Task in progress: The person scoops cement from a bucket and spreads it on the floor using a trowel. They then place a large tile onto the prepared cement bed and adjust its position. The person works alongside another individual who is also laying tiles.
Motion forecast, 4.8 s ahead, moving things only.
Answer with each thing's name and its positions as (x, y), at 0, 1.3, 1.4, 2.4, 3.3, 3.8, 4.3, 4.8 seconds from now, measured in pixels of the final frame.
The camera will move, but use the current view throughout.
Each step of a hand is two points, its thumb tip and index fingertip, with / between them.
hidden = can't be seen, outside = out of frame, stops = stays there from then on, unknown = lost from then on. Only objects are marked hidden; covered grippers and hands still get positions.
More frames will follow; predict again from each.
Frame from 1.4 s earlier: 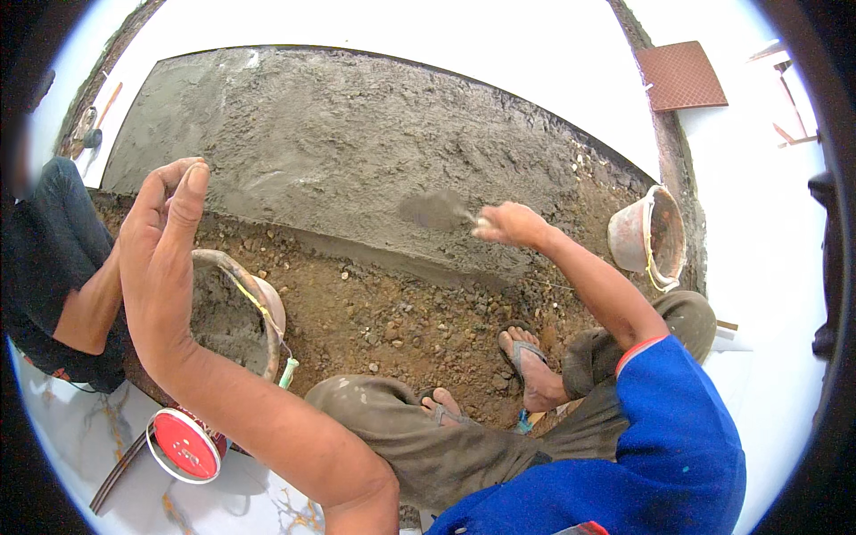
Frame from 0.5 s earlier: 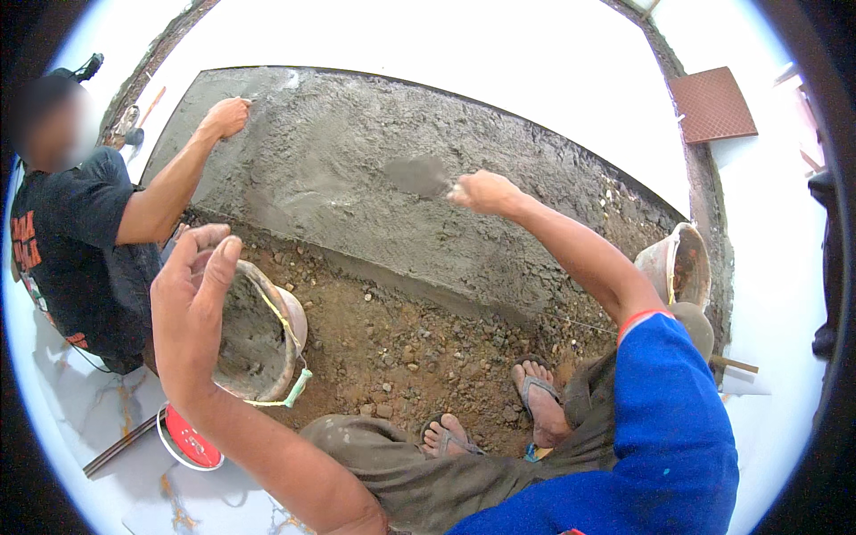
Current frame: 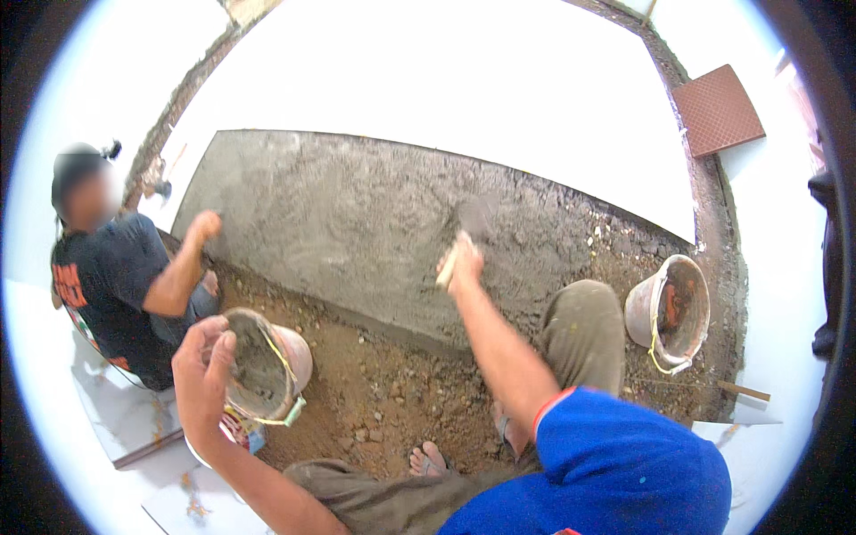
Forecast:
trowel with wooden handle: (468, 230) (376, 202) (382, 199) (487, 199) (479, 208) (462, 200) (504, 203) (377, 169)
left hand: (230, 335)/(225, 326) (478, 303)/(470, 275) (474, 298)/(465, 271) (463, 311)/(467, 294) (496, 349)/(488, 337) (496, 341)/(491, 327) (463, 310)/(467, 300) (450, 263)/(450, 257)
right hand: (459, 233)/(454, 243) (381, 209)/(392, 215) (384, 212)/(398, 215) (478, 208)/(489, 216) (486, 231)/(495, 230) (458, 204)/(457, 214) (494, 203)/(498, 217) (376, 169)/(380, 181)

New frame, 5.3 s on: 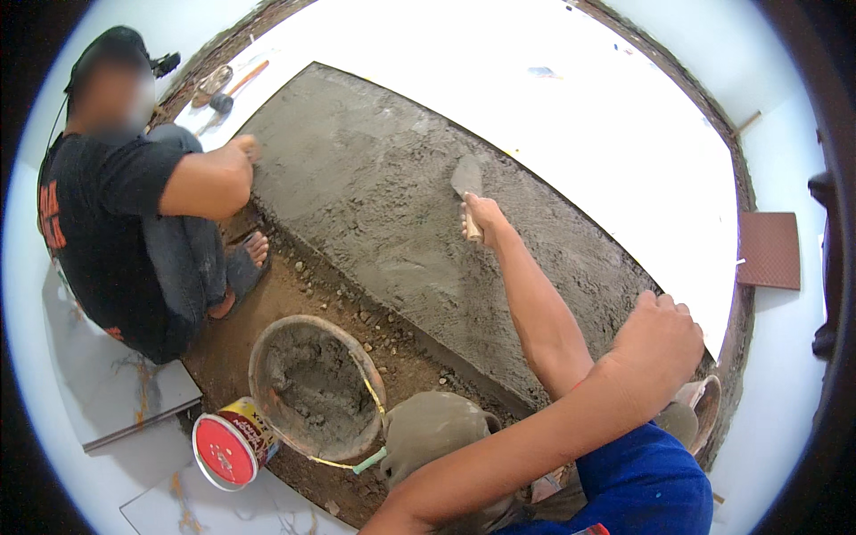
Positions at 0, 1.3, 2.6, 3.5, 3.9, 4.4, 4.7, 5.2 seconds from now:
trowel with wooden handle: (468, 190) (392, 220) (390, 246) (332, 357) (353, 399) (321, 349) (310, 363) (322, 369)
left hand: (677, 348)/(673, 341) (680, 343)/(673, 335) (677, 356)/(673, 342) (693, 335)/(694, 317) (686, 321)/(690, 297) (684, 300)/(684, 290) (680, 282)/(680, 261) (660, 245)/(647, 230)
right hand: (464, 193)/(461, 205) (409, 230)/(420, 222) (402, 257)/(417, 242) (366, 350)/(355, 339) (376, 376)/(377, 370) (356, 346)/(356, 338) (347, 365)/(342, 356) (348, 360)/(350, 359)

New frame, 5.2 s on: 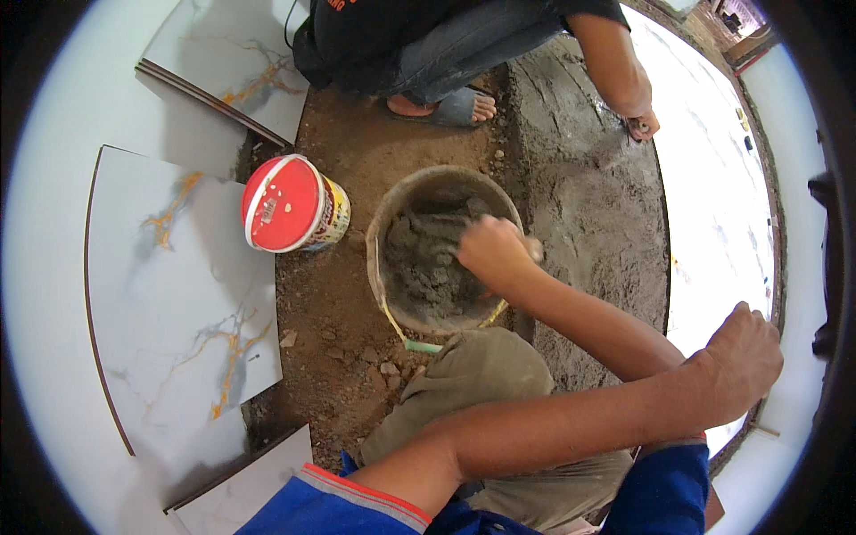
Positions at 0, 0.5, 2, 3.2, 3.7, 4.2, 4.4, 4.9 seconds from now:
trowel with wooden handle: (457, 237) (449, 236) (448, 288) (441, 254) (429, 292) (447, 240) (460, 268) (451, 293)
left hand: (748, 382)/(746, 371) (754, 375)/(749, 358) (726, 406)/(733, 392) (705, 452)/(710, 443) (717, 448)/(721, 439) (716, 440)/(724, 429) (709, 443)/(720, 431) (719, 438)/(727, 427)
right hand: (487, 254)/(488, 255) (479, 267)/(481, 263) (452, 288)/(451, 304) (470, 267)/(471, 259) (447, 312)/(458, 312) (459, 270)/(471, 262) (492, 277)/(501, 270) (480, 307)/(487, 300)

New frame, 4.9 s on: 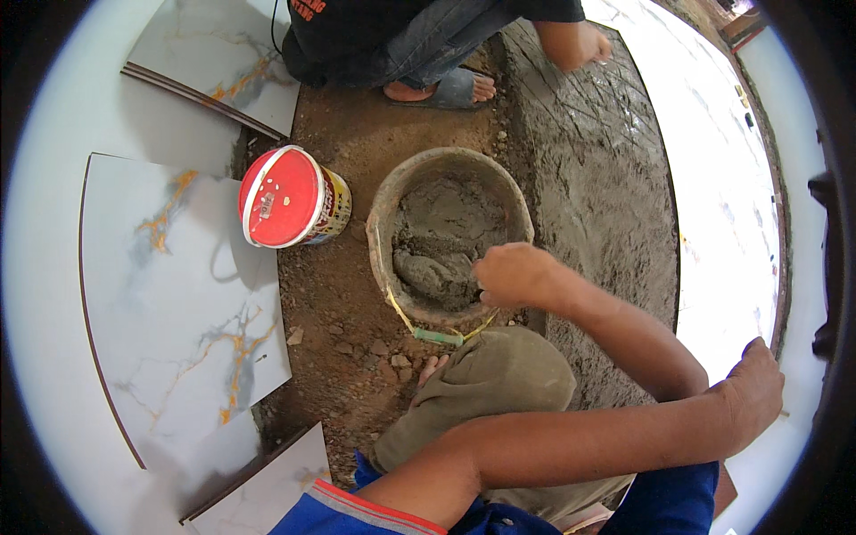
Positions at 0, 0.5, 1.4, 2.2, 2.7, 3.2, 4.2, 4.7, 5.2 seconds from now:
trowel with wooden handle: (460, 280) (479, 224) (474, 281) (591, 223) (577, 200) (565, 154) (563, 172) (581, 168) (557, 184)
left hand: (738, 420)/(745, 408) (739, 424)/(744, 412) (732, 430)/(740, 415) (734, 416)/(736, 408) (735, 411)/(736, 406) (743, 396)/(744, 389) (745, 410)/(747, 402) (737, 404)/(740, 396) (731, 400)/(732, 392)
right hand: (491, 293)/(499, 285) (502, 260)/(519, 243) (504, 298)/(513, 283) (596, 248)/(598, 244) (574, 222)/(586, 216) (583, 167)/(584, 172) (578, 185)/(584, 182) (590, 186)/(597, 190) (578, 203)/(583, 196)

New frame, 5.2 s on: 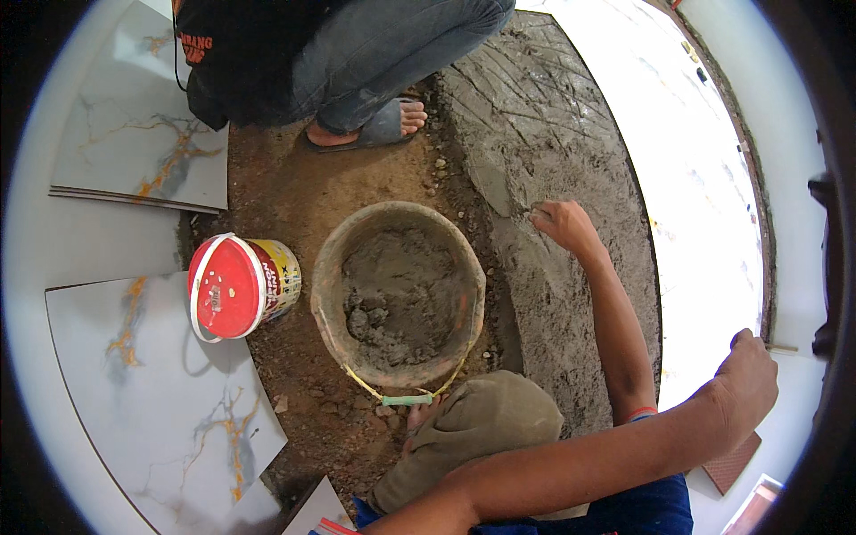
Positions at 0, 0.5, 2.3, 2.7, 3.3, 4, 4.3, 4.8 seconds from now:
trowel with wooden handle: (508, 202) (543, 180) (632, 282) (667, 288) (275, 238) (258, 340) (257, 414) (255, 426)
mortar bucket with green handle grip: (399, 296) (399, 296) (399, 296) (399, 296) (399, 296) (364, 357) (330, 414) (330, 455)
pale bucket with yellow wire handle: hidden hidden (677, 522) (591, 513) (692, 474) (637, 322) (460, 326) (368, 366)
left hand: (721, 408)/(723, 398) (715, 415)/(717, 404) (707, 433)/(706, 395) (708, 439)/(702, 404) (432, 392)/(420, 395) (314, 427)/(311, 416) (309, 474)/(303, 467) (322, 517)/(309, 513)
right hand: (534, 218)/(538, 208) (551, 199)/(560, 197) (692, 435)/(697, 405) (560, 532)/(561, 533) unknown

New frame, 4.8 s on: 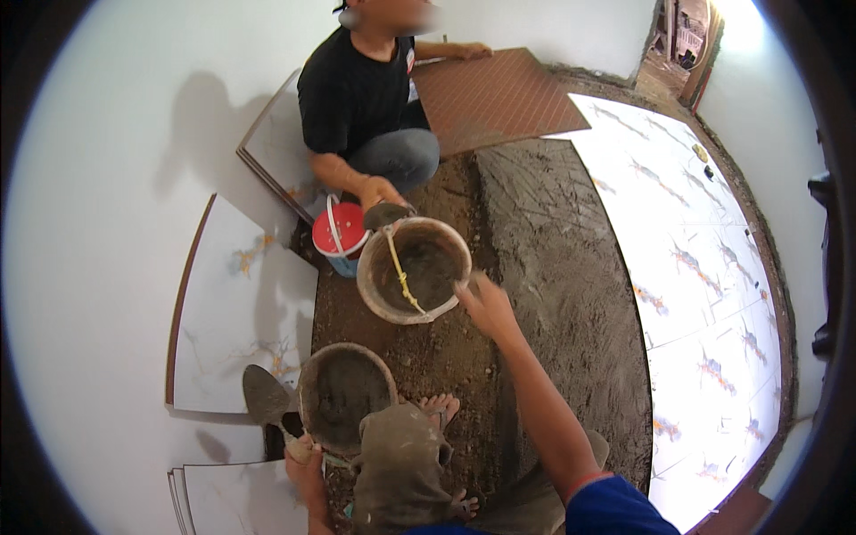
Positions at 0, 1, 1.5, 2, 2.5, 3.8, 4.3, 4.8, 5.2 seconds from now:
trowel with wooden handle: (274, 412) (491, 357) (482, 366) (505, 386) (495, 338) outside stops
mortar bucket with green handle grip: (348, 397) (364, 381) (364, 381) (364, 381) (364, 381) hidden hidden hidden hidden
left hand: (316, 442)/(304, 439) (566, 389)/(561, 378) (565, 398)/(561, 388) (567, 401)/(562, 394) (573, 398)/(572, 369) (671, 310)/(667, 301) (649, 340)/(646, 330) (653, 341)/(647, 338) (647, 347)/(643, 344)
right hand: (458, 288)/(468, 280) (521, 388)/(528, 383) (516, 394)/(518, 384) (526, 387)/(524, 387) (508, 395)/(505, 394) (599, 516)/(602, 520) (595, 524)/(597, 529) (595, 525)/(598, 532) (587, 525)/(590, 534)

